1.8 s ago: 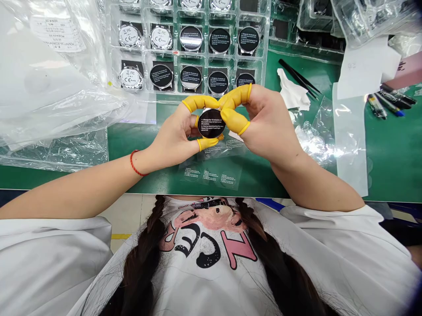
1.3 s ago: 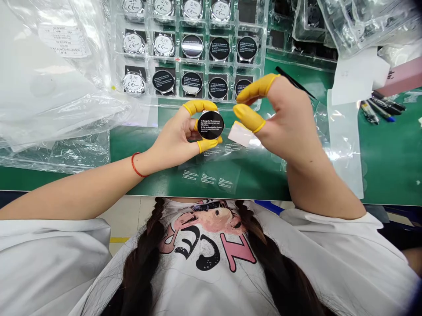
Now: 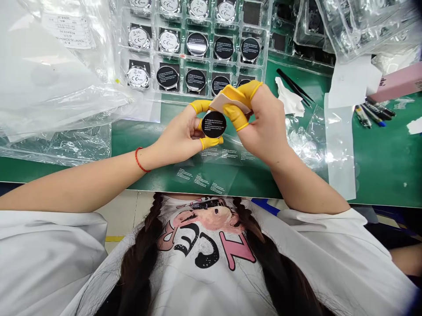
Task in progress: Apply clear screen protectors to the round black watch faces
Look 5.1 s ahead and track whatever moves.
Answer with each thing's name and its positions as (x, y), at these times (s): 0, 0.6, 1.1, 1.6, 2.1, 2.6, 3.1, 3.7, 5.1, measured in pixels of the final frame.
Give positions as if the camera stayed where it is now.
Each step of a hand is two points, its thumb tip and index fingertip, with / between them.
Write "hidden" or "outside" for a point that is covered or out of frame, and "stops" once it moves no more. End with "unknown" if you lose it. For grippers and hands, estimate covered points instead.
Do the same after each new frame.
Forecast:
round black watch: (214, 125) (216, 123) (226, 95) (238, 58) (254, 10) stops
round black watch: (226, 11) (226, 11) (226, 11) outside (217, 133) (214, 129) (217, 127) (213, 125) (209, 115)
yellow and pink squeegee: (229, 100) (237, 136) stops
white wiping cloth: (290, 99) (290, 99) (290, 99) (290, 99) (290, 99) (290, 99) (286, 77) (195, 135) (286, 80)
clear sheet of printed screen protectors: (208, 169) (208, 168) (206, 160) (207, 160) (216, 171) (215, 172) (213, 169) (207, 169) (210, 158)
left hand: (224, 143)/(218, 112) (222, 145)/(223, 105) (211, 139)/(221, 105) (216, 131)/(219, 112) (230, 156)/(233, 104) (218, 150)/(228, 115) (222, 147)/(220, 116) (217, 144)/(220, 115) (221, 136)/(213, 96)
right hand: (226, 103)/(227, 104) (218, 117)/(214, 102) unknown

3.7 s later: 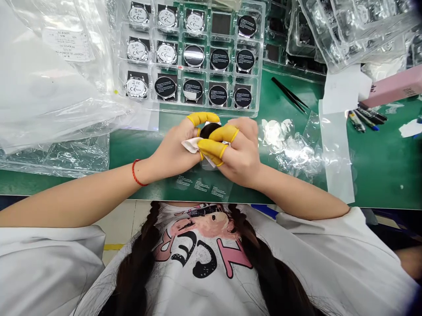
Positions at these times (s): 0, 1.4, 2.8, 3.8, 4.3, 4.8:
round black watch: (210, 133) (206, 124) (208, 121) (211, 128) (211, 128) (213, 138)
white wiping cloth: (193, 145) (280, 89) hidden (266, 102) stops
clear sheet of printed screen protectors: (206, 177) (208, 167) (205, 174) (207, 177) (207, 178) (201, 182)
left hand: (215, 152)/(217, 123) (218, 145)/(209, 106) (223, 142)/(210, 106) (222, 148)/(216, 112) (222, 148)/(215, 113) (223, 162)/(221, 123)
right hand: (205, 144)/(193, 143) (281, 94)/(284, 87) (254, 105)/(260, 110) (213, 113)/(215, 121) (211, 116)/(214, 123) (238, 148)/(234, 135)

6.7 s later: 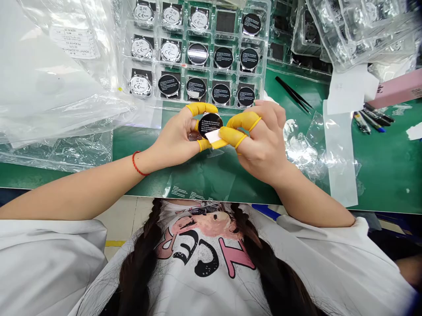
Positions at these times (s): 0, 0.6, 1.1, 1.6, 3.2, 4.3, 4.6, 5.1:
round black watch: (210, 126) (208, 122) (211, 123) (211, 126) (225, 10) (226, 19) stops
round black watch: (198, 18) (198, 18) (198, 18) (198, 18) (198, 18) (218, 136) (220, 141) (216, 136)
yellow and pink squeegee: (218, 138) (215, 142) (272, 114) hidden (258, 140) stops
clear sheet of printed screen protectors: (201, 178) (202, 178) (200, 177) (193, 177) (199, 172) (216, 180) (218, 188) (215, 183)
left hand: (223, 145)/(217, 112) (219, 142)/(212, 110) (219, 145)/(215, 111) (220, 146)/(213, 113) (213, 139)/(218, 114) (226, 156)/(227, 106) (227, 161)/(233, 109) (223, 155)/(225, 123)
right hand: (220, 130)/(213, 135) (220, 134)/(213, 141) (270, 121)/(268, 106) (208, 141)/(209, 133) outside (235, 133)/(219, 132) (224, 137)/(226, 128) (289, 111)/(293, 101)

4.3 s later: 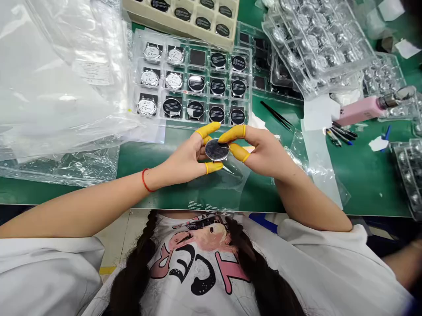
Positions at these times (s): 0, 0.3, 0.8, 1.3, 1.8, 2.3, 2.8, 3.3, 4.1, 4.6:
round black watch: (216, 150) (219, 154) (215, 149) (212, 144) (209, 142) (210, 144) (211, 145) (212, 143) (206, 134) (205, 136)
white wiping cloth: (258, 122) (258, 122) (258, 122) (270, 105) (203, 156) (215, 138) (206, 157) (239, 128) (219, 152) (267, 117)
clear sheet of printed screen protectors: (216, 190) (219, 197) (215, 192) (210, 188) (203, 188) (204, 187) (203, 188) (203, 185) (204, 182) (212, 173)
left hand: (225, 167)/(224, 125) (226, 171)/(229, 128) (222, 167)/(222, 139) (222, 161)/(215, 135) (217, 158)/(215, 132) (221, 159)/(217, 133) (215, 162)/(217, 135) (221, 159)/(217, 131) (219, 152)/(209, 120) (217, 151)/(209, 120)
right hand: (232, 148)/(218, 147) (223, 151)/(223, 143) (274, 128)/(276, 121) (266, 113)/(260, 109) (216, 151)/(202, 151) (218, 146)/(204, 143) (217, 159)/(203, 164) (239, 136)/(228, 134) (236, 145)/(224, 147) (239, 134)/(234, 131)

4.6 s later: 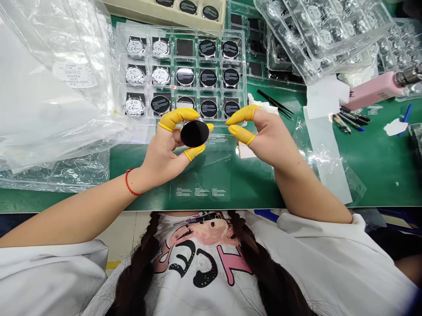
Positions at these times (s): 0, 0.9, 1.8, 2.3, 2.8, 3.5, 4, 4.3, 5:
round black watch: (194, 133) (202, 137) stops
yellow and pink squeegee: (246, 150) (246, 150) hidden hidden hidden (251, 150) (218, 136) (204, 145) (207, 147)
clear sheet of printed screen protectors: (202, 173) (198, 182) (198, 182) (198, 182) (199, 183) (195, 186) (195, 187) (195, 184) (196, 184)
left hand: (206, 150)/(195, 117) (213, 154)/(206, 123) (213, 155)/(207, 123) (213, 157)/(207, 124) (212, 156)/(207, 124) (210, 158)/(207, 126) (212, 157)/(206, 125) stops
right hand: (231, 129)/(226, 126) (200, 126)/(209, 132) (200, 127)/(209, 131) (200, 128)/(209, 132) (201, 129)/(209, 132) (242, 155)/(249, 149) (221, 139)/(220, 137) (205, 148)/(199, 146) (206, 148)/(205, 147)

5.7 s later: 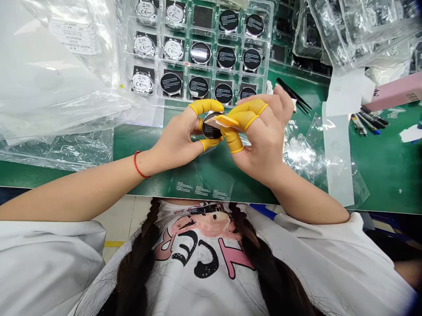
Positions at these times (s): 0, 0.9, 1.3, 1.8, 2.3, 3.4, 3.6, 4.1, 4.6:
round black watch: (214, 126) (213, 123) (209, 116) (218, 120) outside hidden hidden (203, 16) (203, 16)
round black watch: (175, 13) (175, 13) (175, 13) (175, 13) (175, 13) (173, 17) (176, 6) (216, 119) (222, 127)
yellow and pink squeegee: (224, 121) (214, 134) (213, 136) (261, 136) stops
clear sheet of printed screen protectors: (204, 176) (203, 176) (208, 172) (205, 174) (207, 169) (204, 164) (203, 163) (213, 176) (215, 177)
left hand: (223, 146)/(222, 110) (224, 143)/(219, 112) (222, 139)/(215, 102) (225, 141)/(226, 103) (214, 130)/(217, 99) (207, 130)/(221, 110) (210, 123)/(218, 105) (230, 140)/(228, 103) (226, 149)/(229, 111)
right hand: (220, 129)/(216, 126) (229, 125)/(215, 132) (221, 133)/(215, 134) (251, 122)/(246, 115) outside (181, 25)/(172, 6) (187, 9)/outside (233, 119)/(221, 117) (253, 117)/(253, 113)

